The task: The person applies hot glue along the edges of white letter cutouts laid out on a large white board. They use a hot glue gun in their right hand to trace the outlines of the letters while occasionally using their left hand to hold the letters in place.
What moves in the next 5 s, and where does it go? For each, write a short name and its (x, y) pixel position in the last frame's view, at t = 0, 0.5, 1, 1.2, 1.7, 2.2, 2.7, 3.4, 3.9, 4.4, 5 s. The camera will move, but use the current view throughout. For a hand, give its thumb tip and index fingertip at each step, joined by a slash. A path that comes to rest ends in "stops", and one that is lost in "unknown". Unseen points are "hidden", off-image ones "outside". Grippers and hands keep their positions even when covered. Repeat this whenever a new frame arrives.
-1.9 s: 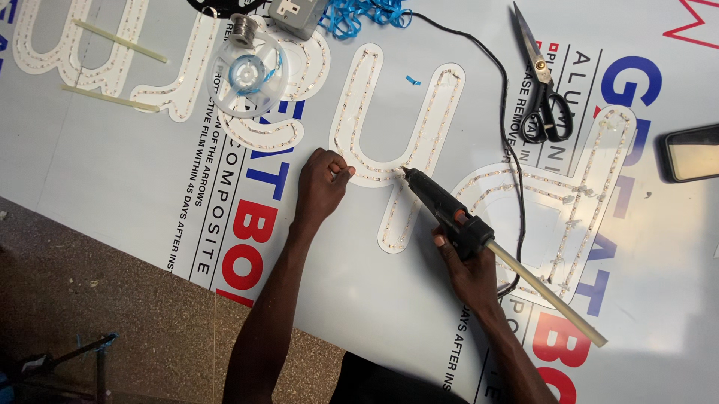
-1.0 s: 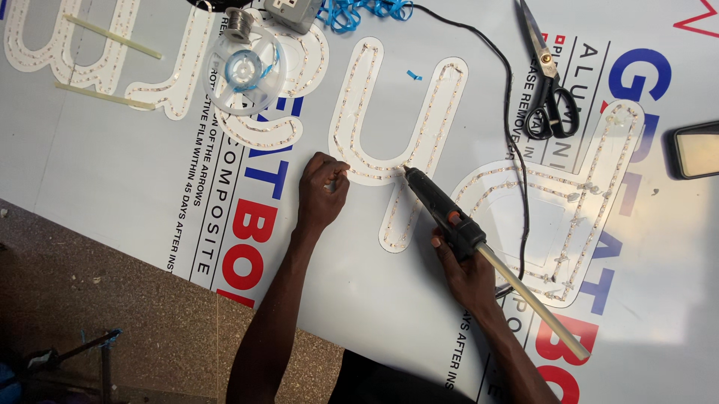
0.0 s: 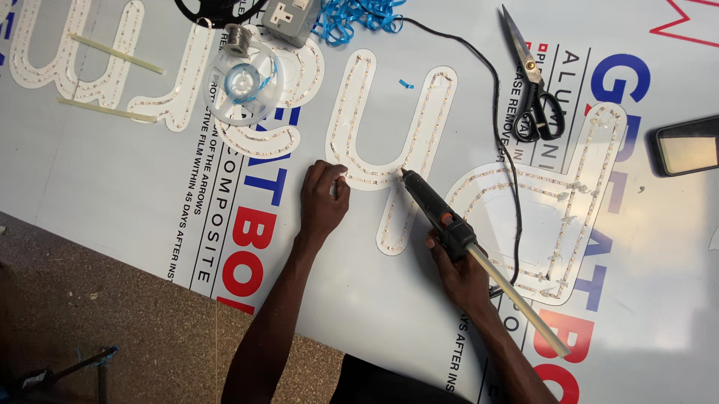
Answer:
black hot glue gun: (439, 214) (439, 215) (443, 216) (445, 215) (444, 214) (443, 217) (439, 213) (406, 205) (405, 208) (393, 210) (391, 211)
left hand: (338, 178)/(345, 171) (352, 186)/(365, 175) (352, 184)/(366, 175) (353, 185)/(366, 174) (350, 182)/(359, 172) (325, 173)/(331, 162) (304, 160)/(308, 149) (327, 166)/(334, 160) stops
right hand: (426, 242)/(431, 236) (427, 241)/(432, 236) (428, 237)/(431, 238) (431, 238)/(435, 237) (430, 237)/(433, 237) (423, 238)/(431, 236) (429, 245)/(433, 244) (396, 226)/(408, 227) (393, 229)/(409, 230) (385, 231)/(397, 236) (380, 231)/(395, 236)

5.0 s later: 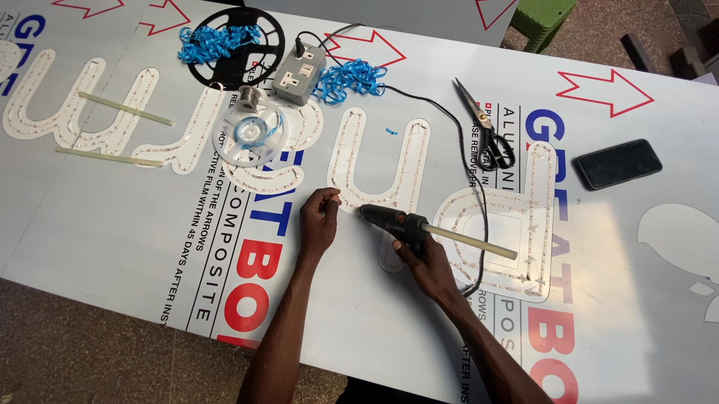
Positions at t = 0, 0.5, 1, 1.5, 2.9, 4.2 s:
black hot glue gun: (398, 222) (442, 216) (530, 225) (573, 215) (607, 198) (349, 168)
black smartphone: (618, 164) (618, 164) (618, 164) (618, 164) (448, 178) (275, 233)
left hand: (333, 197)/(339, 194) (329, 193)/(336, 193) (332, 193)/(339, 194) (477, 226)/(485, 212) (444, 211)/(416, 174) (260, 161)/(255, 156)
right hand: (391, 239)/(401, 246) (431, 232)/(432, 230) (514, 241)/(507, 232) (563, 230)/(552, 221) (588, 220)/(574, 207) (335, 190)/(342, 177)

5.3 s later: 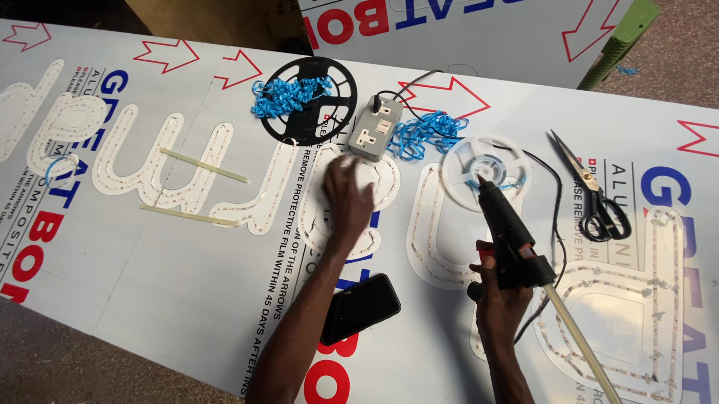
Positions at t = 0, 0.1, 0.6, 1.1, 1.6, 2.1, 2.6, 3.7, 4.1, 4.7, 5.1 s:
black hot glue gun: (511, 236) (502, 232) (502, 230) (489, 231) (447, 229) (439, 229) (417, 227) (418, 223) (421, 219) (421, 219) (414, 217)
small solder wire spool: (344, 173) (346, 175) (417, 145) (414, 137) stops
grey power socket box: (375, 127) (375, 127) (375, 127) (372, 119) (363, 100) stops
left hand: (371, 185)/(359, 160) (357, 185)/(340, 158) (423, 157)/(422, 133) (359, 146)/(352, 120) (350, 150)/(362, 142) (376, 151)/(369, 125) (332, 161)/(340, 151) (331, 154)/(337, 158) (338, 155)/(338, 156) (315, 157)/(320, 154) (324, 164)/(328, 152)
right hand: (488, 256)/(490, 247) (478, 253)/(480, 244) (480, 249)/(481, 240) (470, 255)/(475, 245) (435, 252)/(441, 239) (419, 248)/(426, 240) (403, 248)/(408, 240) (406, 244)/(406, 233) (407, 240)/(411, 228) (408, 240)/(410, 231) (402, 239)/(403, 232)

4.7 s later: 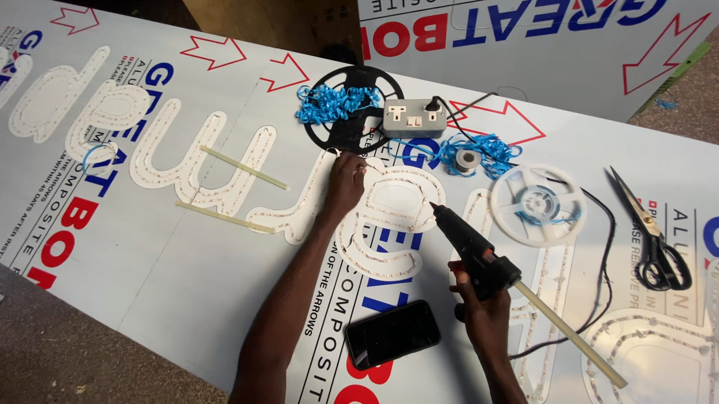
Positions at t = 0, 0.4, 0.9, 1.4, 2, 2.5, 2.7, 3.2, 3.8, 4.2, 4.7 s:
black hot glue gun: (475, 250) (468, 247) (466, 248) (459, 249) (457, 246) (458, 246) (460, 246) (462, 248) (466, 249) (465, 252) (468, 257)
left hand: (358, 171)/(365, 168) (367, 179)/(373, 168) (369, 180)/(374, 165) (369, 166)/(373, 168) (368, 163)/(375, 160) (371, 167)/(372, 167) (381, 164)/(373, 167) (376, 168)/(373, 158) (377, 183)/(381, 165) stops
right hand: (461, 272)/(461, 262) (454, 270)/(453, 261) (450, 268)/(449, 259) (447, 270)/(442, 262) (443, 266)/(441, 258) (443, 266)/(440, 260) (446, 267)/(442, 260) (447, 268)/(444, 262) (452, 269)/(449, 262) (451, 274)/(448, 263) (456, 281)/(460, 262)

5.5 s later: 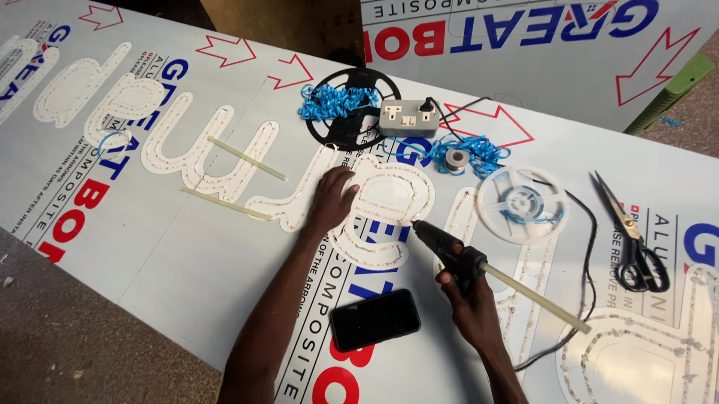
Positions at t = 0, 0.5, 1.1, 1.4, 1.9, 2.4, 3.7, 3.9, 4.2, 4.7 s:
black hot glue gun: (452, 250) (439, 242) (452, 242) (454, 240) (453, 236) (458, 237) (437, 234) (437, 236) (436, 236) (446, 233)
left hand: (356, 187)/(354, 174) (358, 188)/(354, 179) (395, 225)/(393, 226) (394, 226)/(396, 226) (402, 222)/(399, 220) (402, 220)/(401, 223) (395, 217)/(396, 217) (395, 216)/(396, 216) (394, 211)/(393, 212) (396, 211)/(399, 217)
right hand: (445, 273)/(456, 249) (430, 256)/(439, 263) (441, 255)/(444, 252) (442, 250)/(446, 247) (440, 250)/(445, 241) (445, 250)/(446, 239) (421, 246)/(427, 247) (421, 248)/(427, 252) (421, 249)/(429, 254) (432, 249)/(430, 252)

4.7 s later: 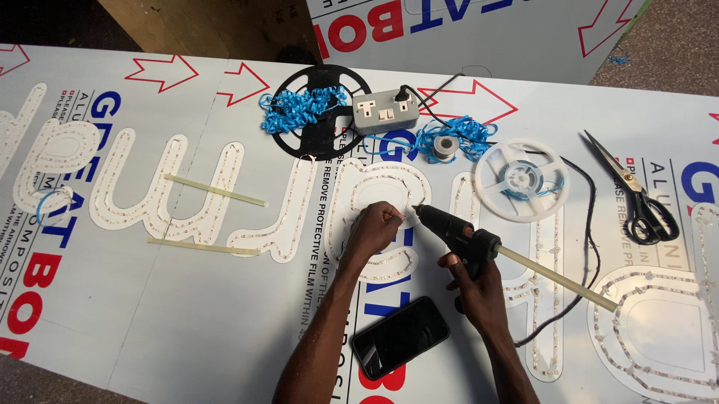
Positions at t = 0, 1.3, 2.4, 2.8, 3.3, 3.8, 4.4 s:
black hot glue gun: (460, 233) (461, 231) (455, 237) (450, 238) (448, 239) (443, 238) (448, 244)
left hand: (398, 217)/(402, 222) (395, 215)/(394, 223) (396, 217)/(384, 217) (369, 209)/(366, 208) (356, 211)/(355, 216) stops

